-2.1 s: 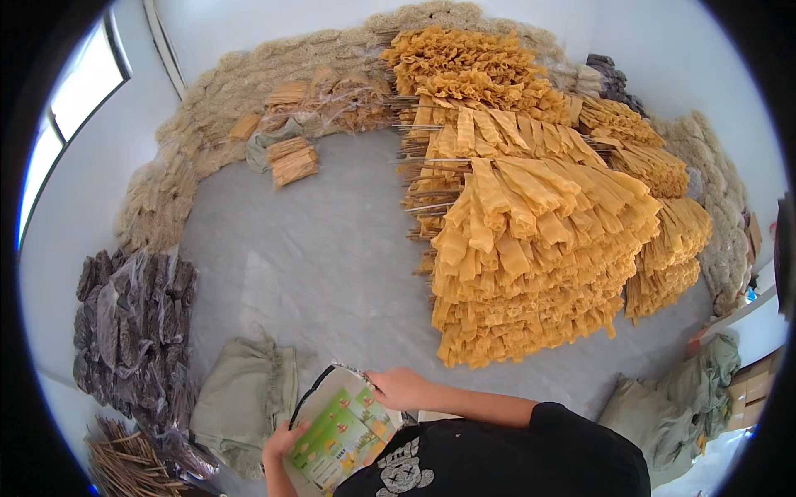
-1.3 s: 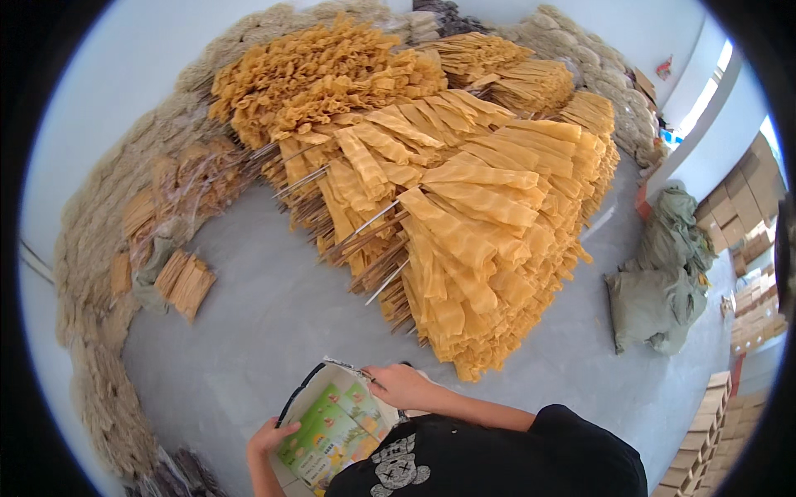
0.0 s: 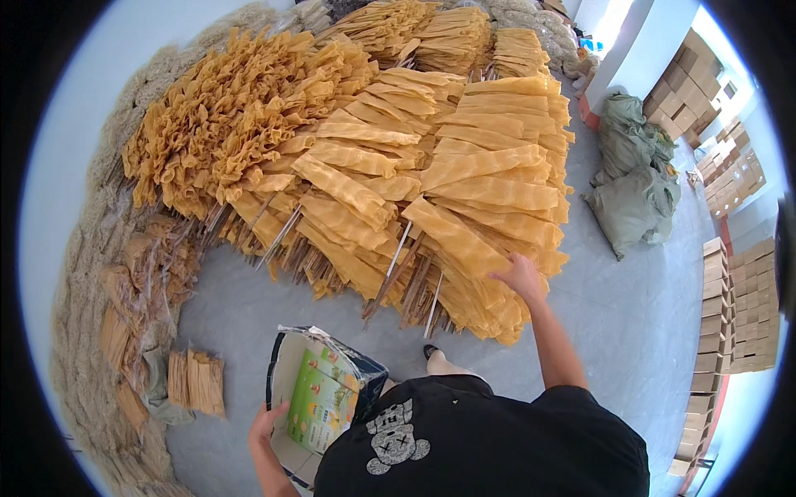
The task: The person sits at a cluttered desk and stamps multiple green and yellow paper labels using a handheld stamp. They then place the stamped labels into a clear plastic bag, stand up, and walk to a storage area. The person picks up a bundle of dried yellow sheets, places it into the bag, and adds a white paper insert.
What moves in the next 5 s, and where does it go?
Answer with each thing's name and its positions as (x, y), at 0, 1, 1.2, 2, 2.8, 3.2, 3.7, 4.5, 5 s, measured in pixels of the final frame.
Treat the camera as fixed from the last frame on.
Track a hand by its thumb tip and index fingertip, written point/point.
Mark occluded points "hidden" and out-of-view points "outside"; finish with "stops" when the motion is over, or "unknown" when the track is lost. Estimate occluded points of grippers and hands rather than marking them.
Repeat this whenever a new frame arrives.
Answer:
open dark cardboard box: (321, 398) (327, 407) (327, 407) (330, 407) (335, 419) (341, 427) (330, 427) (290, 435) (252, 451)
long dried yellow sheet: (458, 239) (432, 262) (420, 263) (439, 238) (459, 209) (453, 219) (431, 229) (460, 226) hidden
left hand: (285, 404)/(278, 398) (292, 416)/(283, 408) (293, 416)/(285, 409) (297, 418)/(291, 411) (310, 438)/(305, 434) (316, 445)/(312, 442) (304, 446)/(300, 445) (272, 457)/(276, 455) (241, 469)/(254, 473)
right hand: (495, 271)/(508, 257) (466, 287)/(457, 287) (445, 300)/(438, 299) (493, 249)/(486, 248) (507, 200)/(518, 199) (503, 218)/(513, 205) (436, 272)/(439, 237) (463, 251)/(467, 242) (264, 256)/(260, 236)

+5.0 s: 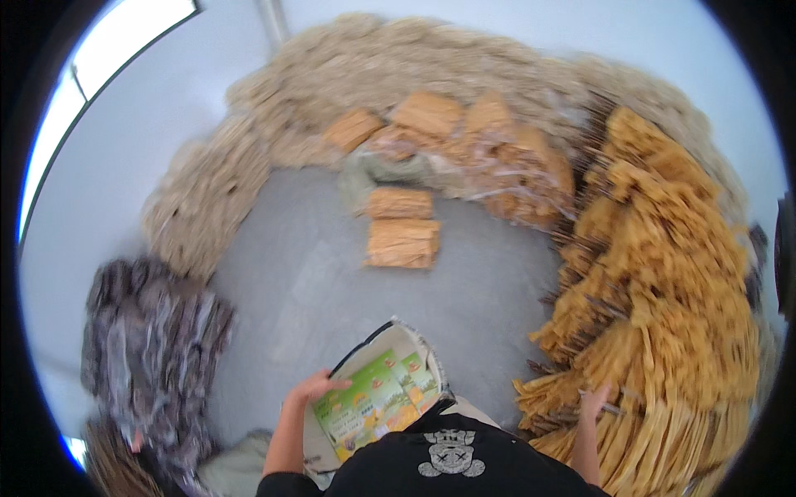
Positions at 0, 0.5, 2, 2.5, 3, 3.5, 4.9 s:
open dark cardboard box: (377, 395) (331, 362) (278, 220) (262, 206) (238, 187) (232, 157) (228, 128)
green and yellow paper label: hidden (326, 359) (265, 213) (250, 206) (231, 187) (225, 154) (205, 122)
left hand: (349, 385)/(338, 380) (305, 342)/(301, 348) (260, 194)/(257, 202) (240, 184)/(241, 190) (213, 168)/(214, 177) (209, 140)/(213, 147) (207, 126)/(209, 127)
right hand: (590, 387)/(607, 377) (339, 298)/(322, 287) (288, 204)/(277, 188) (261, 198)/(260, 186) (241, 176)/(244, 174) (237, 144)/(241, 143) (213, 119)/(208, 121)

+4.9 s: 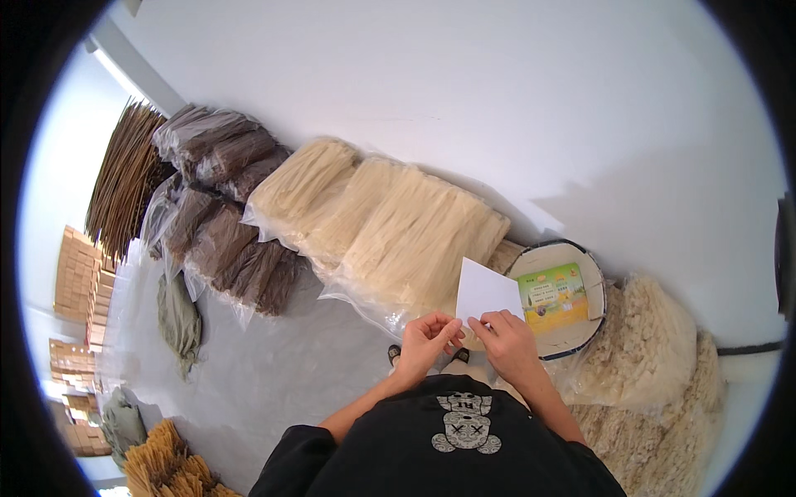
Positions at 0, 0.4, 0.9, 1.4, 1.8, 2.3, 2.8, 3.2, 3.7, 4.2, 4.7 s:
green and yellow paper label: (489, 296) (405, 287) (371, 316) (376, 323) (380, 328) (370, 323) (340, 295) (317, 285) (431, 246) stops
white backing paper: hidden hidden hidden hidden hidden hidden (348, 290) (330, 345) (388, 223) (372, 238) (332, 205)
left hand: (456, 323)/(459, 326) (411, 320)/(417, 321) (396, 327)/(401, 326) (392, 330)/(399, 333) (382, 325)/(387, 328) (363, 327)/(367, 329) (339, 309)/(349, 306) (325, 283)/(344, 267) (361, 205)/(354, 211) (344, 229)/(338, 231) (297, 206)/(303, 204)
right hand: (485, 339)/(476, 322) (423, 328)/(419, 317) (397, 332)/(404, 328) (395, 338)/(404, 335) (387, 332)/(389, 328) (393, 319)/(395, 318) (367, 317)/(373, 305) (365, 281)/(366, 273) (450, 252)/(459, 253) (441, 251)/(466, 237) (379, 248)/(385, 227)

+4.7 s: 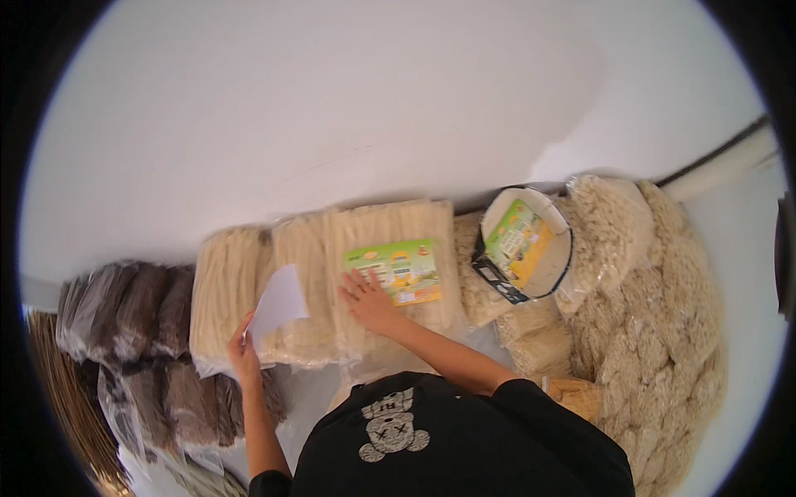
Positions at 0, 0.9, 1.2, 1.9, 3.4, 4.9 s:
white backing paper: (279, 304) (374, 388) (388, 394) (419, 375) (428, 394) (302, 409)
green and yellow paper label: (519, 242) (508, 241) (511, 235) (531, 242) (417, 328) (332, 335)
left hand: (248, 332)/(251, 325) (374, 339)/(366, 346) (382, 342)/(376, 350) (427, 318)/(423, 311) (415, 327)/(411, 321) (287, 350)/(289, 350)
right hand: (353, 310)/(344, 287) (504, 259)/(514, 266) (510, 247)/(512, 254) (534, 263)/(530, 269) (428, 322)/(421, 313) (362, 292)/(361, 283)

